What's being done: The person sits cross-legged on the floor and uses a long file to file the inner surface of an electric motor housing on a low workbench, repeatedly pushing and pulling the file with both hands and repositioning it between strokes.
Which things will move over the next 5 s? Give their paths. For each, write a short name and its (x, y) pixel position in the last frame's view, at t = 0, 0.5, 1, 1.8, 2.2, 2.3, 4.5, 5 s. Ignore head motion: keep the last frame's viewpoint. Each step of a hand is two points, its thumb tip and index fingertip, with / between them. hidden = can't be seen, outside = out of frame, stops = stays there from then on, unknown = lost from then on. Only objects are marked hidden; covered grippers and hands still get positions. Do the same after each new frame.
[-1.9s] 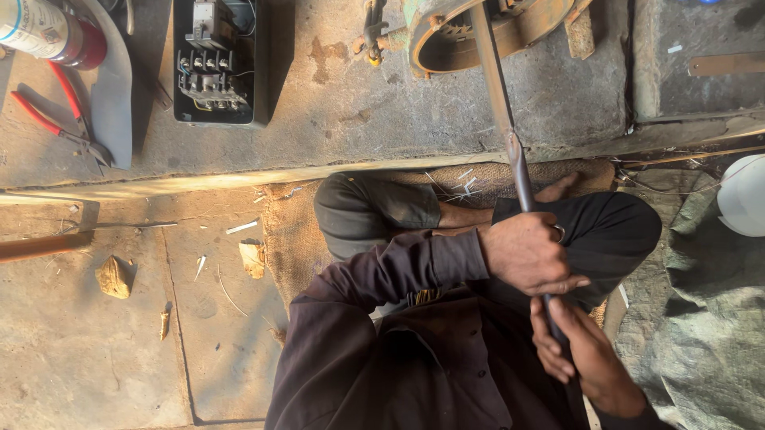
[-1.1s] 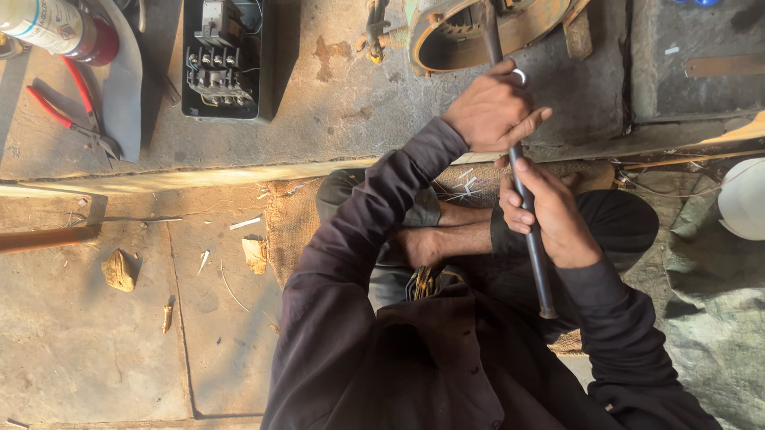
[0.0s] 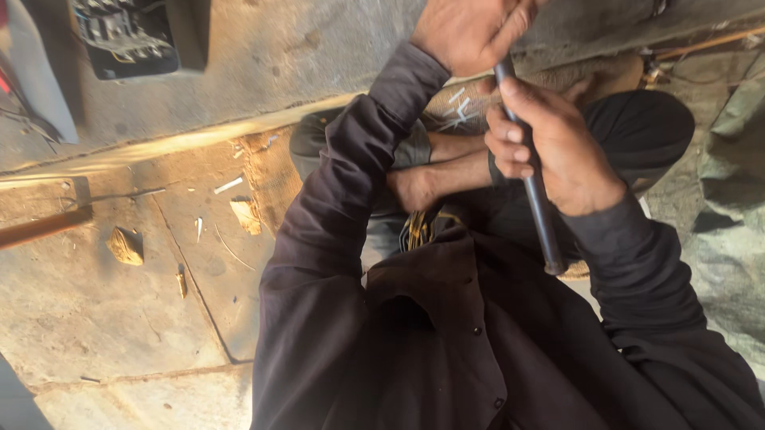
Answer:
long metal file with dark rod handle: (512, 96) (510, 132) (501, 101) (509, 110) (512, 139) (520, 155) (502, 118) (507, 133)
left hand: (529, 12)/(520, 17) (545, 91)/(514, 84) (563, 169)/(532, 170) (558, 113)/(516, 117) (549, 91)/(520, 96) (559, 112)/(530, 114) (538, 55)/(515, 61) (550, 140)/(524, 135)
right hand: (513, 94)/(489, 106) (515, 149)/(496, 161) (522, 221)/(508, 232) (519, 172)/(506, 187) (517, 161)/(499, 169) (540, 188)/(500, 176) (501, 161)/(511, 100) (516, 224)/(523, 172)

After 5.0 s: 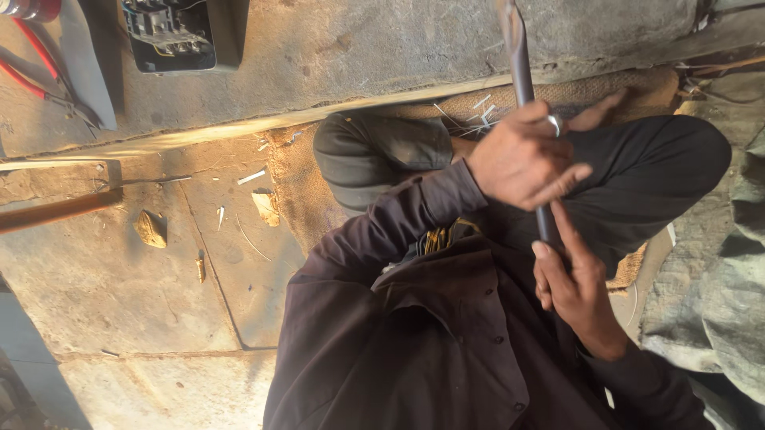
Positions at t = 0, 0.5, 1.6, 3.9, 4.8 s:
long metal file with dark rod handle: (532, 143) (551, 138) (554, 120) (544, 98) (565, 200)
left hand: (576, 154)/(549, 146) (599, 137)/(557, 136) (592, 58)/(560, 55) (582, 46)/(568, 40) (600, 134)/(589, 103)
right hand: (536, 236)/(545, 184) (558, 228)/(567, 175) (549, 169)/(560, 110) (536, 141)/(554, 78) (585, 229)/(535, 220)

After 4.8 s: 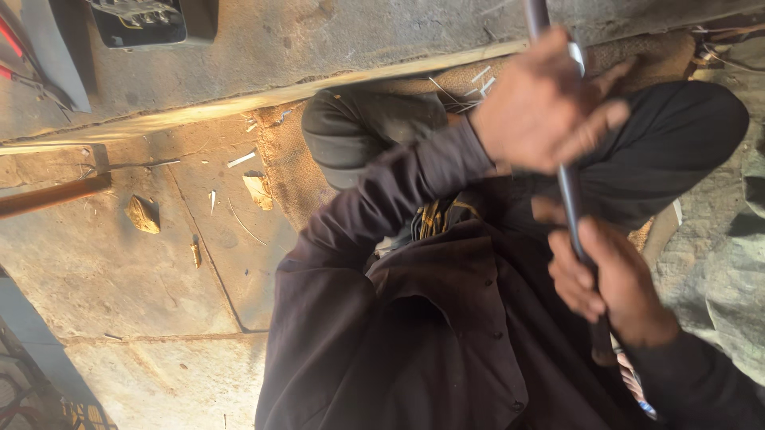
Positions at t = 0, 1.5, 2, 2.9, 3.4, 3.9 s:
long metal file with dark rod handle: (567, 179) (539, 135) (546, 133) (537, 129) (539, 130) (554, 89)
left hand: (607, 106)/(596, 72) (583, 62)/(564, 55) (599, 125)/(595, 102) (578, 63)/(545, 66) (585, 101)/(590, 74) (571, 23)/outside
right hand: (587, 210)/(534, 201) (543, 171)/(531, 200) (563, 227)/(547, 251) (536, 164)/(534, 203) (546, 220)/(530, 243) (559, 124)/(549, 159)

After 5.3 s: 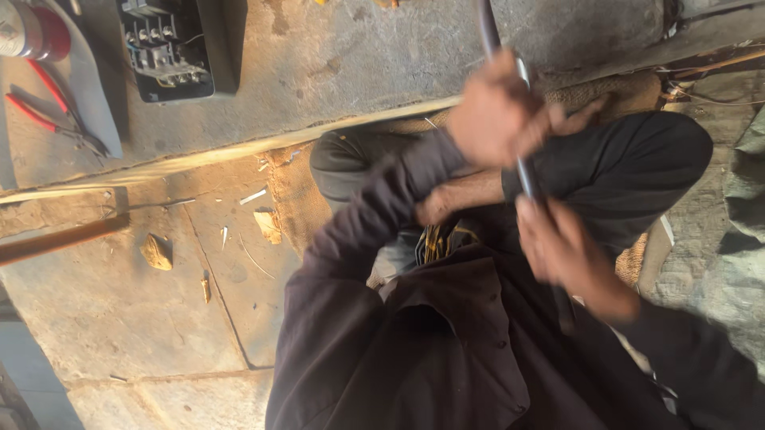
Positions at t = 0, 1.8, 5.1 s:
long metal file with dark rod handle: (514, 131) (500, 54) (515, 92)
left hand: (564, 119)/(524, 126) outside unknown
right hand: (522, 201)/(525, 231) (501, 98)/(509, 129) (523, 141)/(529, 165)

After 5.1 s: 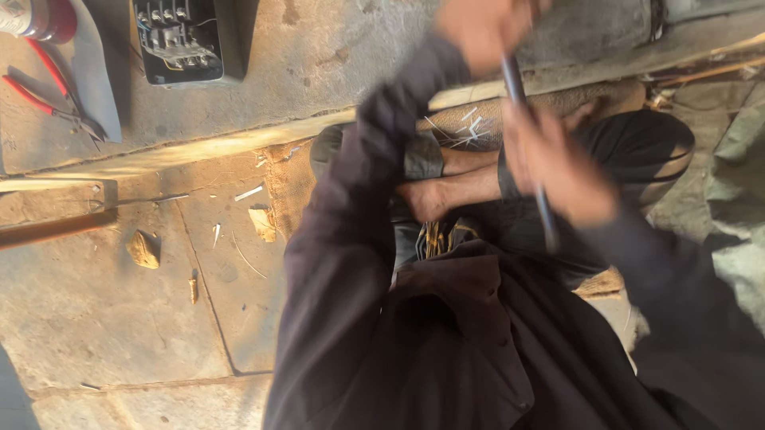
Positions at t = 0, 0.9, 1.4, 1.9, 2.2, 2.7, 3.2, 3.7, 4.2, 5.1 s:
long metal file with dark rod handle: (514, 86) (521, 154) (471, 86) (467, 71) (461, 48) (472, 84) (474, 93) (475, 110) (470, 61) (487, 80)
right hand: (521, 132)/(527, 156) (552, 291)/(539, 296) (512, 223)/(479, 225) (501, 210)/(484, 234) (482, 93)/(470, 122) (493, 132)/(478, 157) (490, 138)/(478, 169) (495, 168)/(481, 199) (509, 211)/(502, 240) (522, 207)/(513, 242)

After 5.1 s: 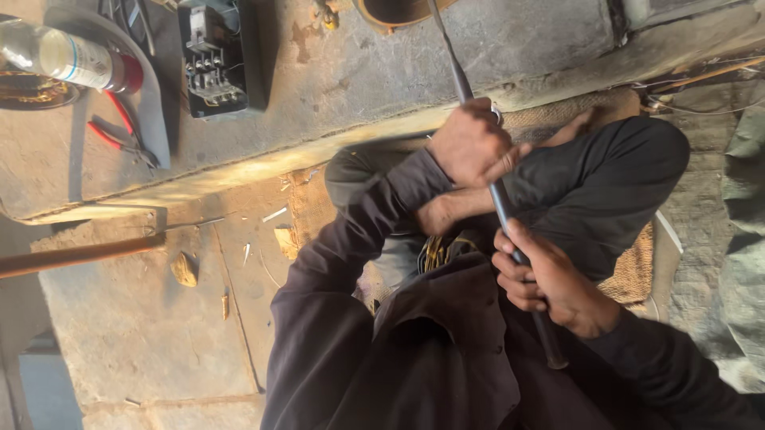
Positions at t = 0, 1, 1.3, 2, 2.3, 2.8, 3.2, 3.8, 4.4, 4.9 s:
long metal file with dark rod handle: (466, 96) (485, 121) (453, 58) (442, 51) (440, 75) (441, 84) (454, 83) (576, 256) (490, 107) (491, 134)
left hand: (519, 139)/(482, 146) (526, 135)/(491, 138) (503, 85)/(469, 91) outside/(439, 23) (464, 20)/(445, 41) (459, 28)/(440, 50) (471, 24)/(451, 36) (643, 369)/(601, 352) (548, 164)/(516, 165) (535, 146)/(505, 151)
right hand: (507, 206)/(503, 239) (523, 204)/(521, 237) (489, 153)/(487, 184) (441, 51)/(441, 86) (443, 67)/(442, 103) (448, 89)/(447, 128) (464, 86)/(463, 127) (629, 395)/(613, 390) (543, 219)/(540, 258) (525, 197)/(524, 236)

